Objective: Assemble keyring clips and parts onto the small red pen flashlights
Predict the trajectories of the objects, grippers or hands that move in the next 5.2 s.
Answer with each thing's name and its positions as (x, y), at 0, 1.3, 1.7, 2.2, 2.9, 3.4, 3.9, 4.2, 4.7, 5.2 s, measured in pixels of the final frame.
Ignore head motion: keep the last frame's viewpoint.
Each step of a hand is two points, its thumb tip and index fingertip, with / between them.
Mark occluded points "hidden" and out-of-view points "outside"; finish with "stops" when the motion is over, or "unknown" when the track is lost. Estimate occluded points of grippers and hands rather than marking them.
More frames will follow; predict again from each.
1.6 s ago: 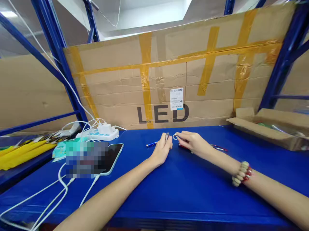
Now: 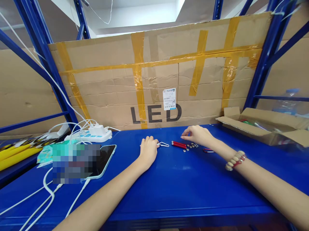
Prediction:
silver pen flashlight: (157, 145) (145, 146) stops
red pen flashlight: (179, 143) (166, 141) (164, 139) (164, 140) (167, 141) stops
left hand: (158, 144)/(159, 144) (168, 142)/(168, 142) (166, 140)/(168, 138) (166, 142)/(169, 137) (169, 141)/(171, 141) (170, 142)/(171, 142) (170, 141)/(171, 142) (170, 142)/(170, 145) (168, 141)/(169, 143) (167, 143)/(169, 143)
right hand: (182, 136)/(183, 138) (168, 142)/(166, 140) (186, 132)/(188, 134) (188, 145)/(189, 145) (186, 145)/(186, 144) (184, 145)/(184, 145) (180, 135)/(181, 136) (169, 138)/(168, 139) (169, 139)/(170, 140) (168, 142)/(168, 142)

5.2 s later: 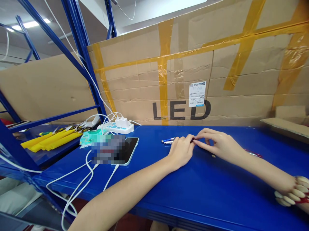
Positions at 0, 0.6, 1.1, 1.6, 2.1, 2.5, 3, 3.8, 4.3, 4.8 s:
left hand: (194, 141)/(195, 142) (197, 144)/(196, 143) (197, 145)/(196, 143) (196, 144)/(195, 143) (198, 142)/(196, 142) stops
right hand: (196, 141)/(195, 141) (196, 142)/(198, 145) (196, 142)/(199, 144) (195, 141)/(197, 143) (219, 140)/(223, 141) (222, 146)/(223, 146) (214, 141)/(215, 140) (201, 135)/(199, 136) (224, 151)/(219, 147) (211, 144)/(209, 144)

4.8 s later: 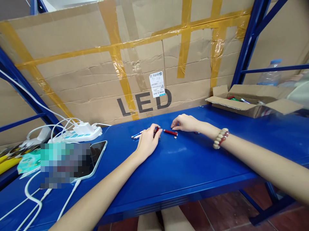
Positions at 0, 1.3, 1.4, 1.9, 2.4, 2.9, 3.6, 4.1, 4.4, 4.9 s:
right hand: (174, 129)/(173, 129) (159, 125)/(158, 123) (158, 127)/(157, 124) (159, 127)/(158, 125) (161, 129)/(159, 128) (162, 117)/(162, 121) (181, 129)/(185, 128) (177, 128)/(176, 127) (173, 123)/(173, 123) (167, 121)/(167, 121)

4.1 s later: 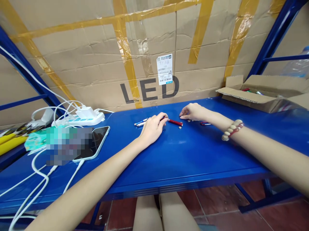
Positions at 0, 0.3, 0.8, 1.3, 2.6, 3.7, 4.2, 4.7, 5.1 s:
right hand: (181, 118)/(181, 118) (178, 113)/(177, 113) (172, 110)/(172, 110) (170, 108)/(165, 108) (167, 117)/(163, 113) (166, 118)/(171, 125) (167, 115)/(167, 112) (169, 117)/(168, 115) (169, 115)/(167, 116)

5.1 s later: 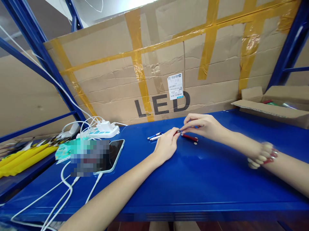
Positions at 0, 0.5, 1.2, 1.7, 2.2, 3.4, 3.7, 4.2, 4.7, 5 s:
red pen flashlight: (177, 132) (176, 132) (176, 132) (177, 133) (179, 135) (175, 134) (175, 133) (168, 131) stops
red carabiner clip: hidden hidden hidden hidden hidden hidden hidden (223, 133) (223, 133) (214, 131)
small end cap with keyring: (180, 131) (179, 131) (179, 131) (179, 132) (183, 133) (181, 133) (180, 131) (173, 126) (170, 126) (168, 125)
left hand: (179, 133)/(183, 134) (178, 133)/(181, 135) (178, 133)/(181, 135) (179, 133)/(183, 135) (181, 136)/(185, 137) (178, 135)/(184, 128) (179, 134)/(182, 132) (174, 129)/(176, 126) (171, 127)/(174, 129) (169, 125)/(172, 132)
right hand: (184, 131)/(182, 131) (183, 131)/(181, 131) (183, 131)/(181, 131) (183, 131)/(181, 131) (184, 133)/(185, 133) (180, 133)/(182, 138) (180, 129)/(183, 136) (205, 127)/(209, 126) unknown

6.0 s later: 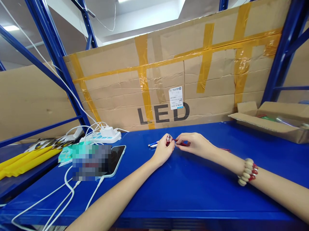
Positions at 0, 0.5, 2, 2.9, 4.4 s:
red pen flashlight: (185, 145) (185, 145) (185, 145) (185, 145) (170, 136)
small end cap with keyring: (169, 137) (167, 136) (174, 137) (170, 143) hidden
left hand: (176, 140)/(171, 143) (172, 137)/(169, 142) (173, 140)/(174, 139) (170, 145)/(169, 144) (171, 139)/(174, 133)
right hand: (178, 145)/(177, 146) (177, 144)/(172, 142) (179, 138)/(174, 135) (190, 136)/(190, 137) (186, 152)/(185, 146)

